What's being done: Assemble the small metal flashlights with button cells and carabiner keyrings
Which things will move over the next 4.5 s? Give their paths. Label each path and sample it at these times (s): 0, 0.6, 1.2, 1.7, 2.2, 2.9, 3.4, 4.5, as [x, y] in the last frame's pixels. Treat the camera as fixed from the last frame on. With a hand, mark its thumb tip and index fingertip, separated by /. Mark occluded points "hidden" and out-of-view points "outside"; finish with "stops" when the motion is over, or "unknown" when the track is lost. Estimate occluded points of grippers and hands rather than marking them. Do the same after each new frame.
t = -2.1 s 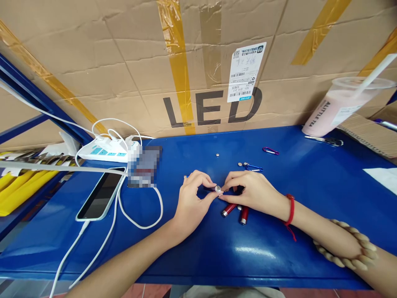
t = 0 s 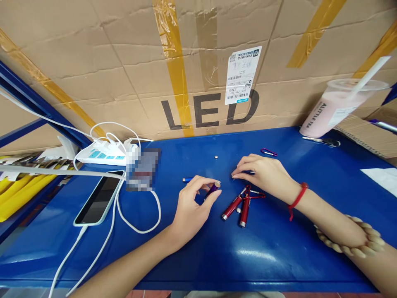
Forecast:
purple flashlight: [211, 190] [213, 190] [217, 194] [221, 201] [219, 200] [217, 193] [212, 185] [217, 193]
silver end cap: hidden [224, 187] [226, 190] [229, 200] [226, 199] [221, 190] [218, 184] [222, 192]
left hand: [217, 190]/[221, 186] [218, 190]/[225, 186] [220, 194]/[229, 191] [221, 201]/[229, 204] [218, 200]/[224, 205] [217, 193]/[225, 193] [211, 187]/[219, 186] [214, 194]/[222, 196]
right hand: [233, 174]/[234, 176] [226, 183]/[226, 187] [224, 188]/[229, 190] [227, 198]/[233, 204] [226, 194]/[234, 209] [220, 191]/[231, 207] [221, 188]/[222, 184] [222, 190]/[223, 193]

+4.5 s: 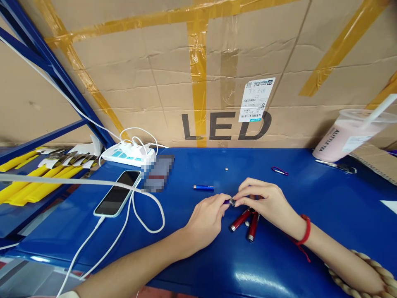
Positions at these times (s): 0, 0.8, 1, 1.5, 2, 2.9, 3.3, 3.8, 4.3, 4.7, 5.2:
purple flashlight: [227, 202] [228, 205] [228, 203] [228, 201] [224, 201] [220, 193] [219, 194] [216, 195] [210, 197] [213, 199] [211, 197]
blue carabiner with end cap: [258, 179] [258, 179] [258, 179] hidden hidden [257, 183] [255, 181] [247, 175] [235, 182] [243, 182] [242, 185]
silver end cap: [232, 202] [234, 203] [233, 202] [236, 199] [232, 198] [224, 189] [222, 188] [218, 189] [208, 188] [213, 192] [212, 190]
left hand: [224, 203]/[231, 207] [226, 204]/[232, 209] [226, 203]/[232, 206] [231, 203]/[236, 202] [229, 201]/[233, 200] [226, 189]/[230, 193] [226, 190]/[228, 191] [224, 195]/[225, 194] [223, 191]/[220, 190] [224, 197]/[225, 189] [220, 193]/[219, 197]
right hand: [233, 200]/[234, 203] [232, 203]/[237, 207] [231, 200]/[236, 205] [234, 198]/[237, 201] [233, 197]/[235, 200] [261, 188]/[257, 184] [260, 186]/[257, 187] [253, 178]/[249, 178] [245, 188]/[237, 185] [246, 186]/[244, 185] [279, 176]/[275, 173]

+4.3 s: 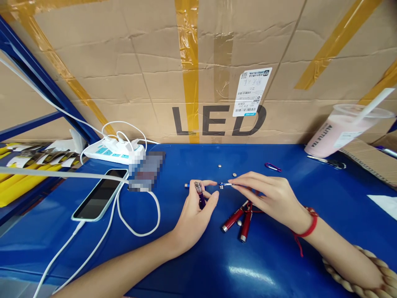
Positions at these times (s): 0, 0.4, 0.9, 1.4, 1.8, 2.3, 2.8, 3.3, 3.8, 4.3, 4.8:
purple flashlight: [201, 197] [204, 200] [201, 197] [205, 200] [202, 201] [204, 205] [205, 207] [206, 211] [215, 213] [217, 217] [212, 208]
purple carabiner: [273, 167] [273, 167] [268, 168] [238, 173] [222, 196] [221, 205] [220, 203] [224, 207] [229, 197] [223, 203] [221, 200]
blue carabiner with end cap: [226, 185] [235, 181] [236, 186] stops
silver end cap: [198, 188] [204, 191] [203, 190] [206, 192] [204, 194] [207, 199] [208, 201] [210, 205] [219, 206] [221, 211] [215, 204]
left hand: [214, 191]/[212, 189] [216, 196]/[217, 189] [211, 193]/[210, 197] [218, 199]/[212, 203] [218, 194]/[207, 206] [216, 196]/[207, 212] [216, 199]/[205, 214] [219, 203]/[210, 218] [232, 215]/[217, 219] [229, 216]/[224, 232] [226, 205]/[224, 206]
right hand: [237, 187]/[229, 184] [239, 184]/[236, 183] [272, 173]/[268, 169] [242, 177]/[238, 177] [230, 201]/[222, 196] [224, 209]/[213, 195] [225, 211]/[217, 200] [225, 207]/[219, 205] [235, 198]/[225, 189] [230, 207]/[217, 195] [230, 202]/[217, 189]

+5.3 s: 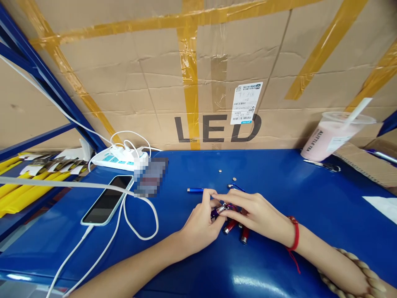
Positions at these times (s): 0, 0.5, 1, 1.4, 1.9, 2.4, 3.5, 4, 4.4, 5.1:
purple flashlight: [216, 213] [225, 185] [247, 167] stops
blue flashlight: [196, 190] [196, 190] [196, 190] [203, 192] [216, 194] [218, 196] [221, 196] [220, 195] [221, 197] [221, 198]
purple carabiner: [228, 206] [238, 182] [265, 171] hidden hidden hidden [263, 175] stops
silver end cap: [221, 209] [234, 181] [256, 169] [256, 169] hidden hidden [256, 170] stops
button cell: [234, 179] [234, 179] [234, 179] [234, 179] [233, 179] [236, 178] [229, 191] [228, 191] [228, 192] hidden
left hand: [225, 212]/[221, 202] [220, 206]/[215, 192] [216, 206]/[221, 200] [201, 193]/[200, 185] [216, 195]/[219, 194] [223, 196]/[223, 196] [218, 197]/[226, 195] [218, 197]/[225, 196] [220, 199]/[227, 198] [221, 200]/[228, 199]
right hand: [223, 211]/[211, 198] [239, 182]/[233, 179] [257, 170]/[258, 168] [261, 169]/[258, 168] [241, 181]/[231, 181] [242, 180]/[236, 179] [234, 195]/[227, 187] [233, 195]/[228, 192] [233, 196]/[229, 195] [230, 199]/[226, 200]

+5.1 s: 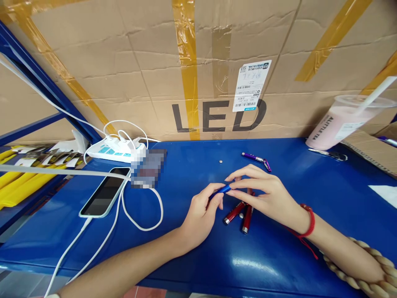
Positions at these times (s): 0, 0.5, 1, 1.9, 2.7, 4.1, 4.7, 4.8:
blue flashlight: [223, 190] [226, 192] [227, 193] [226, 196] [215, 188] [216, 194] stops
button cell: [221, 161] [221, 161] [221, 161] [219, 163] hidden [227, 188] stops
left hand: [222, 191]/[229, 190] [225, 193]/[233, 194] [226, 194]/[231, 192] [229, 198]/[233, 195] [220, 189]/[223, 181] [228, 194]/[222, 191] stops
right hand: [232, 191]/[227, 191] [230, 189]/[229, 193] [231, 180]/[226, 167] [223, 183]/[219, 165] [238, 169]/[235, 167] [229, 189]/[226, 189] [230, 193]/[226, 190] [229, 194]/[226, 190]

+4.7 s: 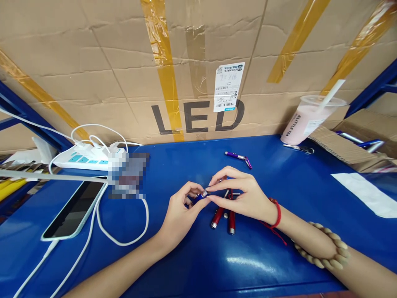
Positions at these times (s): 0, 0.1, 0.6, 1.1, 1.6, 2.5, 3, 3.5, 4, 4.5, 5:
blue flashlight: [199, 197] [200, 197] [199, 190] [201, 190] [200, 189] [200, 190] [202, 192] [204, 194] [198, 190] [190, 194] [186, 195]
blue carabiner with end cap: [219, 179] [219, 179] [219, 179] [219, 179] [219, 179] [219, 179] [219, 179] [220, 179] [221, 179] [215, 183] [204, 191]
button cell: [226, 215] [226, 215] [226, 215] [226, 216] [225, 213] [223, 206] [217, 184] [207, 189] hidden hidden hidden
left hand: [210, 196]/[206, 194] [210, 196]/[206, 194] [205, 190]/[205, 189] [206, 190]/[205, 189] [206, 190]/[205, 189] [207, 189]/[206, 189] [208, 192]/[209, 191] [209, 195]/[212, 195] [203, 187]/[206, 196] [200, 186]/[198, 196] [201, 190]/[195, 197]
right hand: [211, 196]/[207, 194] [211, 197]/[207, 193] [226, 171]/[221, 168] [225, 227]/[229, 220] [223, 215]/[228, 213] [221, 208]/[227, 205] [215, 188]/[215, 188] [212, 193]/[205, 193] [222, 179]/[222, 180] [220, 186]/[215, 189] [214, 196]/[206, 197]

